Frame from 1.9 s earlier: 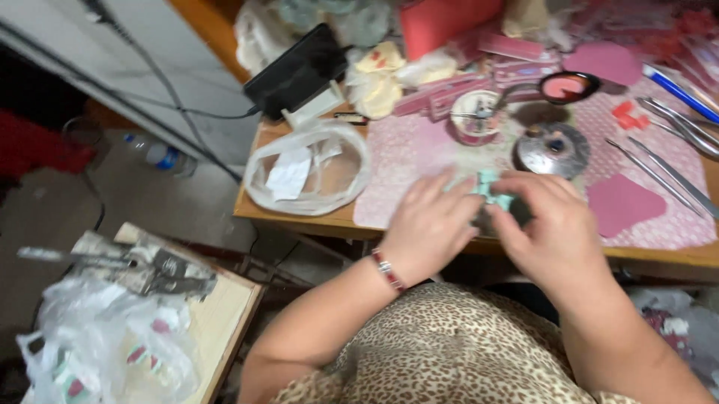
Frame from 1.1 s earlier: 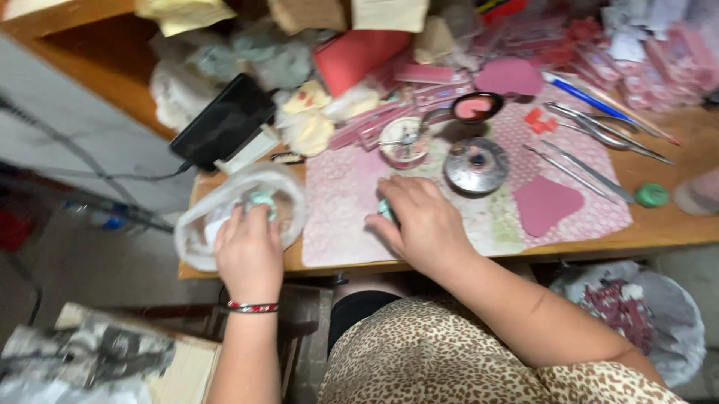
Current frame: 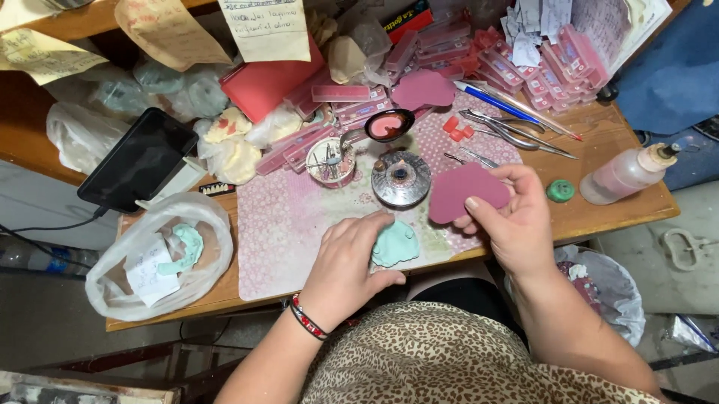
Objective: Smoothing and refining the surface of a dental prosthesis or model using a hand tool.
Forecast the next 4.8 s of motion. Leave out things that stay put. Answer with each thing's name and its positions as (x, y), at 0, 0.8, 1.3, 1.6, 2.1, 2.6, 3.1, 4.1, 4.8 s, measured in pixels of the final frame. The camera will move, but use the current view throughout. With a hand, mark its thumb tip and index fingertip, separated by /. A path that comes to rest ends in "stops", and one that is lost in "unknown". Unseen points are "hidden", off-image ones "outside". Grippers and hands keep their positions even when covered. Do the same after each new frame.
pink wax baseplate sheet: (466, 193) (389, 280) (444, 211) (446, 212) (445, 215) (442, 213) (441, 213) (428, 205) (427, 160)
left hand: (402, 279)/(390, 217) (398, 252)/(408, 237) (221, 202)/(212, 181) (177, 184)/(123, 115) (160, 153)/(136, 113) (158, 162)/(130, 116) (157, 156)/(133, 116) (304, 245)/(292, 241) (341, 222)/(339, 209)
right hand: (471, 202)/(493, 178) (401, 278)/(401, 230) (461, 195)/(478, 196) (465, 197)/(480, 198) (462, 200)/(478, 199) (462, 199)/(476, 198) (459, 200)/(475, 198) (453, 203)/(462, 195) (446, 167)/(459, 163)

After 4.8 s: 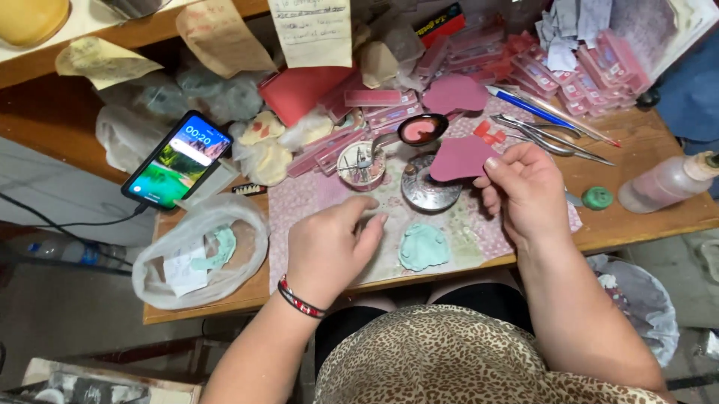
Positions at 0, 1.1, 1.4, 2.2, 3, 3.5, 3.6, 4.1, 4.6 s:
pink wax baseplate sheet: (463, 158) (415, 179) (424, 182) (441, 180) (465, 163) (431, 192) (420, 186) (419, 186) (440, 188)
left hand: (378, 219)/(375, 205) (394, 184)/(394, 200) (402, 186)/(400, 205) (396, 174)/(391, 170) (392, 170)/(375, 181) (405, 180)/(400, 203) (392, 176)/(391, 194) (393, 177)/(392, 193) (414, 195)/(416, 188)
right hand: (483, 165)/(497, 162) (483, 165)/(492, 167) (484, 165)/(478, 171) (471, 176)/(486, 163) (488, 164)/(505, 155) (454, 184)/(471, 174) (457, 180)/(474, 171) (470, 177)/(487, 170) (470, 188)/(482, 179)

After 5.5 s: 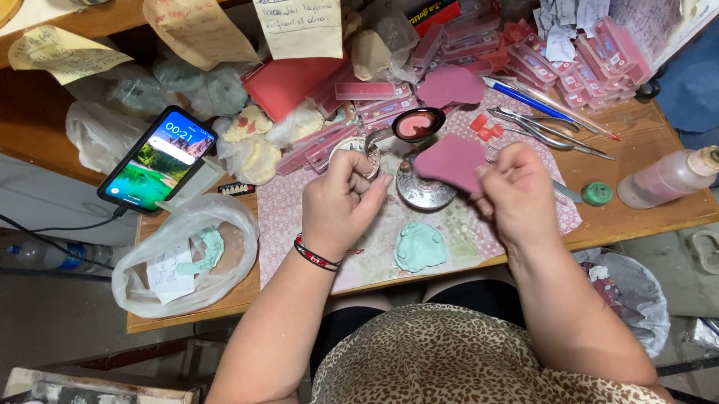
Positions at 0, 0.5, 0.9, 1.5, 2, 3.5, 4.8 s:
pink wax baseplate sheet: (452, 163) (422, 187) (409, 178) (435, 198) (433, 188) (402, 183) (429, 188)
left hand: (384, 177)/(366, 173) (391, 186)/(390, 205) (380, 178)/(382, 199) (401, 193)/(405, 189) (383, 180)/(368, 185) (373, 175)/(377, 192) (384, 178)/(368, 181)
right hand: (478, 172)/(498, 170) (452, 189)/(473, 180) (473, 170)/(491, 169) (469, 185)/(468, 173) (462, 181)/(479, 172) (468, 177)/(483, 172) (459, 188)/(480, 181)

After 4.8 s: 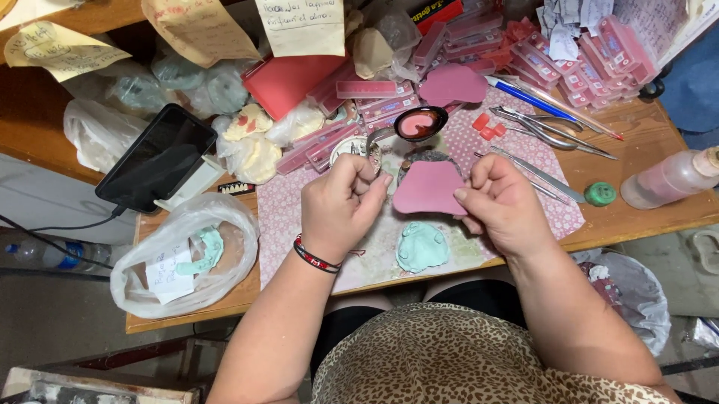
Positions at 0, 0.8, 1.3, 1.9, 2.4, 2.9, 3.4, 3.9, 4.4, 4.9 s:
pink wax baseplate sheet: (430, 189) (416, 185) (427, 171) (430, 193) (454, 166) (397, 177) (422, 193) (435, 177) (456, 153) (437, 173)
left hand: (385, 178)/(369, 182) (388, 181)/(390, 194) (391, 188)/(397, 184) (391, 182)/(386, 173) (385, 178)/(371, 177) (369, 170)/(375, 181) (385, 180)/(389, 190) (401, 192)/(403, 188) (381, 176)/(364, 182) (386, 177)/(370, 187)
right hand: (461, 189)/(482, 181) (479, 167)/(490, 170) (486, 171)/(469, 170) (459, 184)/(474, 169) (474, 171)/(489, 162) (465, 176)/(479, 168) (467, 180)/(479, 169) (470, 181)/(483, 170) (486, 169)/(504, 165) (469, 181)/(487, 176)

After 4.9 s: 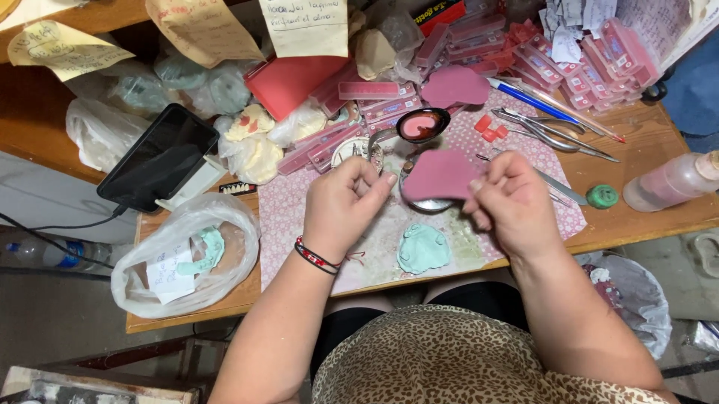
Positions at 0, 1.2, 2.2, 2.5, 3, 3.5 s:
pink wax baseplate sheet: (440, 176) (437, 202) (455, 171) (428, 206) (401, 185) (433, 184)
left hand: (390, 180)/(374, 189) (404, 195)/(408, 190) (389, 179)/(385, 172) (399, 189)/(402, 200) (380, 172)/(385, 183) (403, 204)/(406, 199)
right hand: (473, 184)/(491, 179) (477, 190)/(470, 175) (481, 173)/(498, 166) (458, 197)/(475, 183) (471, 183)/(484, 175) (478, 187)/(476, 175)

